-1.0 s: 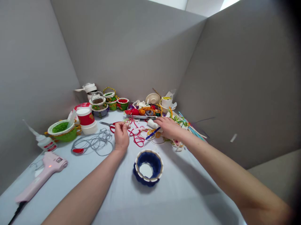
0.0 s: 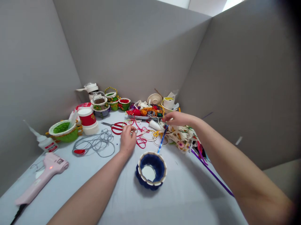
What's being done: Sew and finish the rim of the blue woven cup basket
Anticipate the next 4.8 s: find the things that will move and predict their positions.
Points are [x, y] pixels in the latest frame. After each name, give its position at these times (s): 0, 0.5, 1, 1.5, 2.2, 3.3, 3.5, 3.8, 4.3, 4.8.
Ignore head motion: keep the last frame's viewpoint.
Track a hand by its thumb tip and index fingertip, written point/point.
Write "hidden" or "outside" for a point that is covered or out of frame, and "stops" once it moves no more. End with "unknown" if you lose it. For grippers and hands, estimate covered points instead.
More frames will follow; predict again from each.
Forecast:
white lace strip: hidden hidden hidden hidden hidden hidden hidden [138, 115] [161, 98] [188, 140]
white thread spool: [155, 126] [157, 114] [149, 81] [131, 106] stops
left hand: [133, 132]/[136, 131] [134, 134]/[137, 133] [135, 134]/[138, 133] [136, 135]/[139, 134] [133, 133]/[136, 132] [127, 132]/[130, 130] [128, 132]/[131, 130] [129, 132]/[131, 130] [128, 132]/[131, 129] [138, 128]/[140, 126]
right hand: [169, 123]/[163, 123] [155, 113]/[156, 111] [147, 84]/[148, 79] [134, 105]/[131, 101] [168, 119]/[165, 119] [145, 121]/[147, 122] [139, 123]/[142, 123] [143, 112]/[143, 114] [174, 83]/[174, 82] [187, 124]/[183, 124]

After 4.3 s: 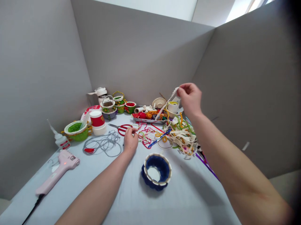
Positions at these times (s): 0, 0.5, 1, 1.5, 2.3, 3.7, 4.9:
white lace strip: [167, 103] [194, 143] [170, 153] [176, 165] [175, 163] hidden [171, 154]
left hand: [135, 134]/[137, 131] [145, 130]/[146, 128] [170, 146]/[167, 139] [177, 164]/[180, 161] [178, 163]/[181, 161] [182, 171]/[184, 171] [173, 146]/[166, 147]
right hand: [179, 89]/[179, 88] [192, 128]/[188, 128] [170, 131]/[166, 132] [162, 110]/[164, 110] [166, 102]/[167, 102] [168, 100]/[168, 98] [176, 149]/[177, 144]

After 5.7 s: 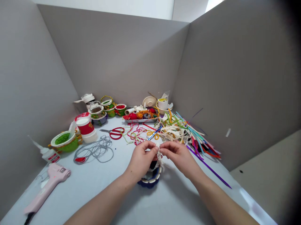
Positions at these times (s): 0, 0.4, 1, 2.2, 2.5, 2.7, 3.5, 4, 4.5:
white lace strip: [159, 156] [160, 158] [160, 158] [163, 162] [162, 158] [159, 155] [156, 151] [161, 154] [161, 156]
left hand: [160, 147]/[157, 150] [160, 148]/[157, 150] [161, 151]/[160, 155] [164, 150]/[160, 154] [161, 146]/[156, 150] [157, 142]/[152, 145] [154, 142]/[147, 138] [162, 148]/[155, 142] [162, 151]/[156, 144]
right hand: [160, 149]/[160, 150] [163, 146]/[164, 149] [163, 148]/[163, 152] [164, 146]/[166, 151] [165, 148]/[165, 152] [162, 155]/[159, 155] [169, 144]/[169, 149] [163, 149]/[162, 148] [170, 144]/[170, 147]

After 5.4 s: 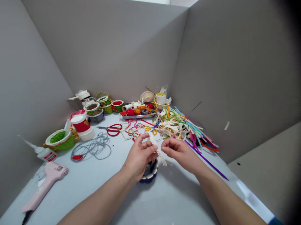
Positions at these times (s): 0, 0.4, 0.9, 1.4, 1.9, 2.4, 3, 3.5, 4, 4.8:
white lace strip: [159, 152] [154, 149] [148, 141] [151, 143] [145, 138] [147, 140] [155, 136] [158, 139] [156, 144] [139, 151]
left hand: [158, 145]/[150, 136] [154, 140]/[145, 134] [147, 136]/[139, 132] [146, 135]/[137, 127] [143, 134]/[134, 124] [147, 135]/[136, 122] [138, 132]/[138, 129] [138, 140]/[139, 137] [141, 147]/[141, 148] [135, 152]/[135, 153]
right hand: [162, 147]/[164, 150] [159, 151]/[158, 146] [166, 143]/[165, 146] [161, 150]/[155, 144] [177, 135]/[172, 133] [154, 145]/[156, 146] [168, 141]/[169, 143] [173, 137]/[173, 136] [171, 140]/[170, 140] [142, 150]/[143, 151]

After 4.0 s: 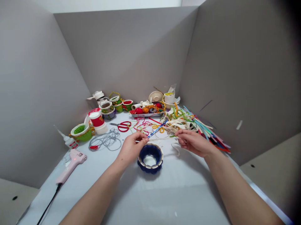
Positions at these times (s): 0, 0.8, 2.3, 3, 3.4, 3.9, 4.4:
white lace strip: [162, 139] [146, 143] [146, 143] [145, 143] [145, 143] [147, 143] [148, 143]
left hand: [148, 140]/[148, 141] [142, 144]/[142, 145] [143, 144]/[144, 143] [146, 146]/[144, 145] [145, 145]/[143, 146] [147, 144]/[147, 146] [147, 144]/[147, 147]
right hand: [177, 136]/[176, 136] [149, 142]/[149, 144] [149, 142]/[147, 144] [150, 142]/[148, 142] [150, 142]/[149, 143] [152, 142]/[153, 145] [154, 143]/[156, 147]

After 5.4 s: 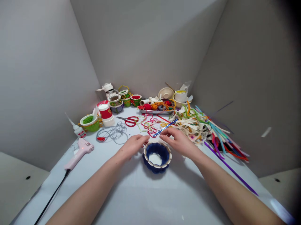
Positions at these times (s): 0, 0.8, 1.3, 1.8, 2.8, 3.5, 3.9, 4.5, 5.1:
blue woven cup basket: [157, 156] [157, 160] [158, 158] [157, 160] [157, 162] [157, 162] [158, 163] stops
white lace strip: [156, 140] [152, 144] [159, 142] [152, 144] [152, 144] [151, 146] [152, 147] stops
white glue bottle with long nozzle: [79, 131] [79, 131] [79, 131] [79, 131] [79, 131] [79, 131] [79, 131] [77, 130] [74, 126]
left hand: [150, 138]/[149, 143] [151, 146]/[150, 146] [152, 146]/[151, 146] [150, 144]/[151, 146] [152, 145]/[151, 146] [84, 144]/[79, 139] [69, 151]/[65, 145] [80, 134]/[68, 129] [80, 129]/[75, 128]
right hand: [160, 136]/[161, 138] [155, 144]/[155, 146] [159, 137]/[159, 139] [154, 145]/[155, 147] [154, 146]/[155, 146] [152, 147]/[154, 150] [152, 148]/[155, 151] stops

